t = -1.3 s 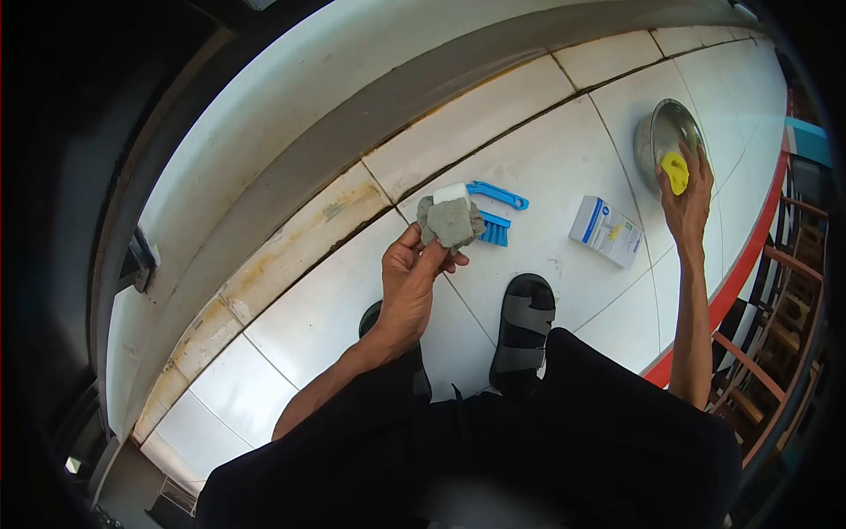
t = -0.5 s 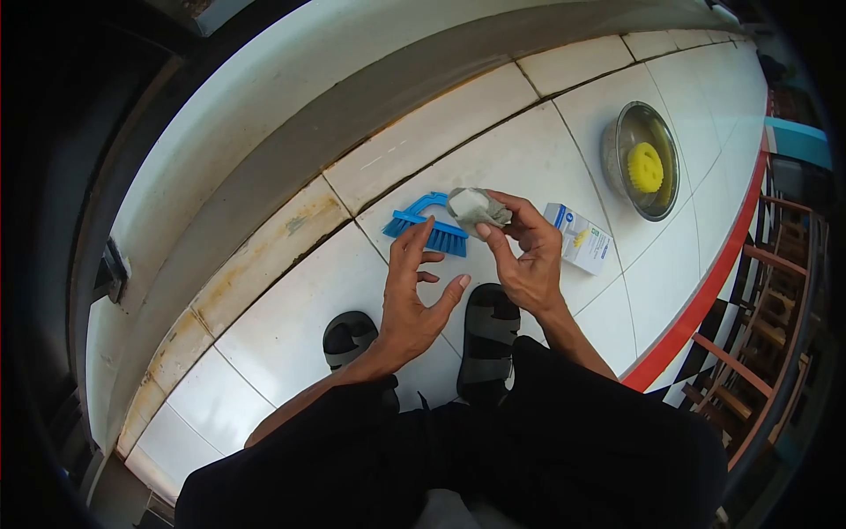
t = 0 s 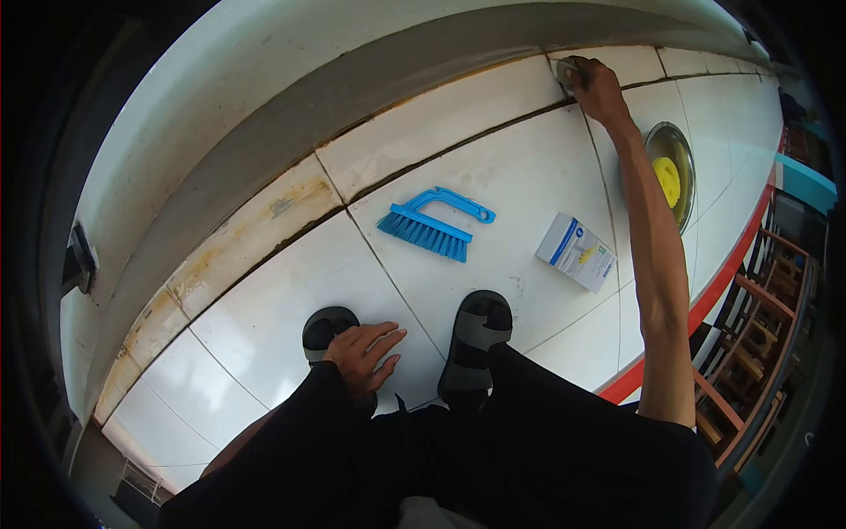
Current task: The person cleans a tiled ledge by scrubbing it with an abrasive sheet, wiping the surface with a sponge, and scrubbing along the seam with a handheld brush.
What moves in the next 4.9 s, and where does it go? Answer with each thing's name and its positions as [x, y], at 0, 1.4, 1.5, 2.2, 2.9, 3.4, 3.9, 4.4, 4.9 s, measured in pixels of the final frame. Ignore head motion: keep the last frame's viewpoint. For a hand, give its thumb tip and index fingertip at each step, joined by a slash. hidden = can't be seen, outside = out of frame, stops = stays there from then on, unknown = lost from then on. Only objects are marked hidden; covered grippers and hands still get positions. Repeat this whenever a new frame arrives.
left hand: [390, 353]/[400, 329] [383, 346]/[387, 334] stops
right hand: [572, 67]/[572, 56] [561, 63]/[573, 60] [565, 65]/[574, 68] [565, 69]/[577, 79] [560, 61]/[574, 80] [562, 63]/[579, 79] [558, 60]/[573, 74] [562, 68]/[580, 80] [556, 59]/[571, 75]

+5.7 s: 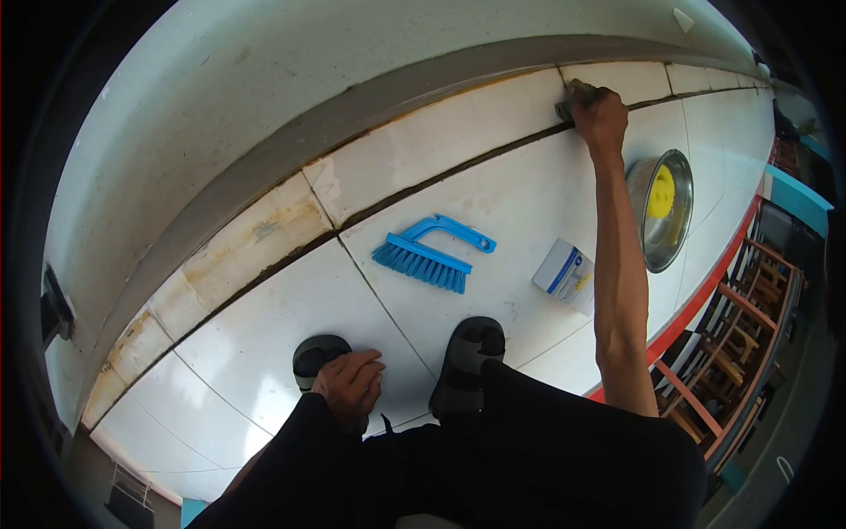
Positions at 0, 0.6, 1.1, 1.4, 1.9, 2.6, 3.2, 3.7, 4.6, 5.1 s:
gray abrasive sheet with white block: [572, 101] [576, 102] [575, 78] [571, 78] [576, 91] [574, 86] [573, 88] [574, 81] [585, 107] [584, 105]
right hand: [573, 84]/[587, 95] [578, 88]/[590, 86] [588, 87]/[580, 75] [586, 90]/[575, 75] [589, 95]/[578, 83] [588, 95]/[573, 78] [587, 94]/[575, 79] [595, 95]/[580, 84] [606, 115]/[593, 101] [604, 113]/[590, 102]

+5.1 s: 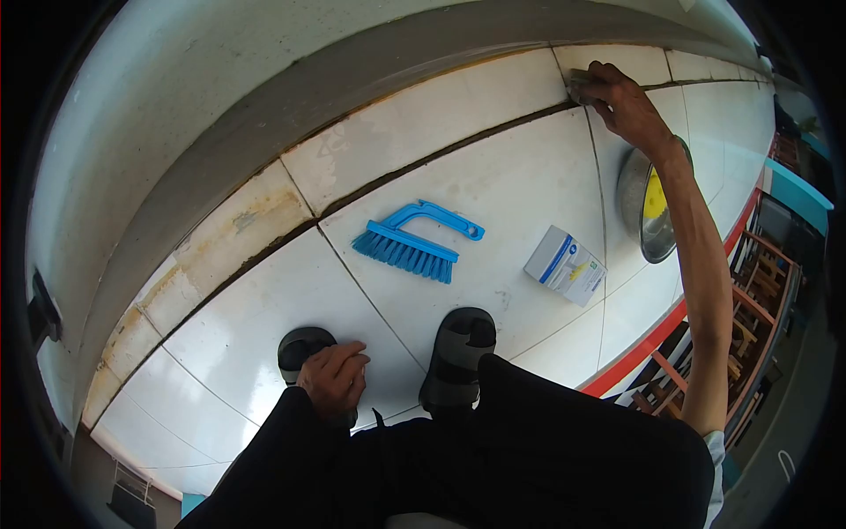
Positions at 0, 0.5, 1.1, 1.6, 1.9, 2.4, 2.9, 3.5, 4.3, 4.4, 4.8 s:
gray abrasive sheet with white block: [579, 86] [580, 70] [579, 77] [579, 87] [578, 81] [570, 72] [569, 75] [572, 70] [566, 73] [570, 87] [566, 73]
right hand: [600, 95]/[585, 83] [597, 88]/[584, 77] [597, 81]/[580, 71] [591, 78]/[572, 66] [587, 75]/[571, 62] [587, 75]/[567, 59] [589, 78]/[567, 65] [594, 80]/[568, 62] [585, 81]/[564, 67] [584, 82]/[565, 71] [580, 76]/[564, 64]

